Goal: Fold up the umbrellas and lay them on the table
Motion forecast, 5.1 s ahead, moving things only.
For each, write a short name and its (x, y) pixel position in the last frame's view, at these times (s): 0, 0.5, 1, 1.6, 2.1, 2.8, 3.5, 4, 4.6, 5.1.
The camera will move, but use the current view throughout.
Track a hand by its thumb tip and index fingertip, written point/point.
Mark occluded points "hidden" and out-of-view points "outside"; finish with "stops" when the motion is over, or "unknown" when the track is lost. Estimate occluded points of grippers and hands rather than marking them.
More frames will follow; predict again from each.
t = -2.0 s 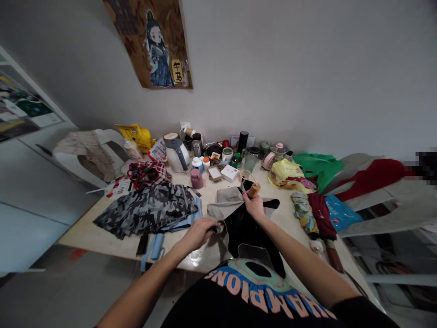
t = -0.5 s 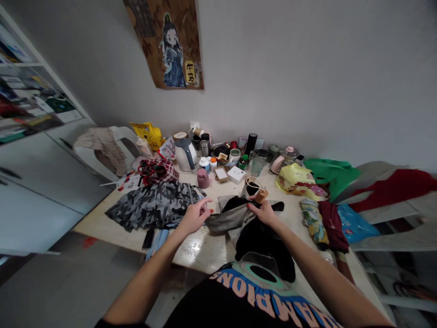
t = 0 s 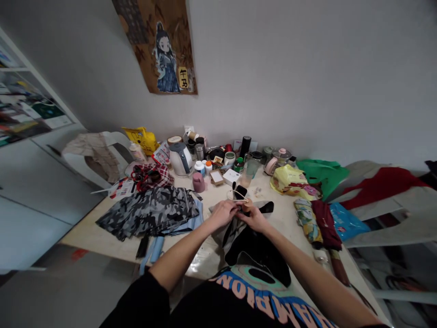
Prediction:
grey umbrella with black lining and wooden handle: (249, 237) (256, 223) (261, 214) (283, 205) (276, 211) (272, 212) (269, 226) (267, 218) (270, 196) (247, 190)
left hand: (236, 210)/(239, 212) (221, 206)/(221, 203) (226, 208)/(224, 205) (231, 217)/(227, 217) (235, 203)/(233, 195) (242, 213)/(239, 212) (212, 190)/(210, 197) (238, 220)/(235, 218) (241, 200)/(265, 227) (239, 209)/(240, 211)
right hand: (238, 212)/(237, 206) (263, 195)/(264, 196) (271, 191)/(273, 192) (300, 188)/(303, 188) (296, 196)/(297, 196) (289, 194)/(288, 194) (280, 195)/(280, 196) (283, 189)/(283, 190) (245, 215)/(243, 211) (235, 236)/(232, 229)

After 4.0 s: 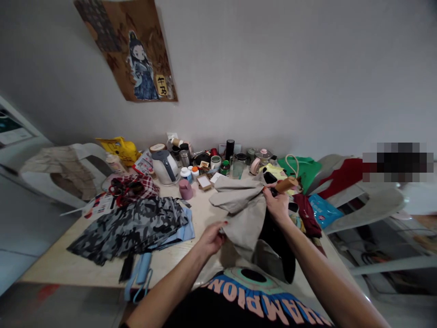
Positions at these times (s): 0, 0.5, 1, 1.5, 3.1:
grey umbrella with black lining and wooden handle: (253, 217) (253, 195) (231, 192) (227, 190) (218, 201)
left hand: (226, 223)/(223, 222) (226, 203)/(251, 226) (225, 212)/(226, 214) (226, 208)/(229, 217) (219, 215)/(217, 221)
right hand: (264, 187)/(265, 188) (231, 217)/(230, 213) (222, 240)/(219, 233) (221, 243)/(218, 235) (243, 238)/(233, 233)

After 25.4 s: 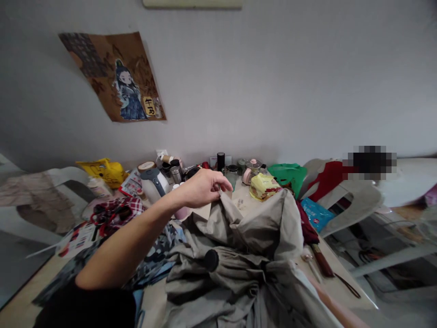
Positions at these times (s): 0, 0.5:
left hand: (219, 193)/(233, 195) (194, 198)/(193, 194)

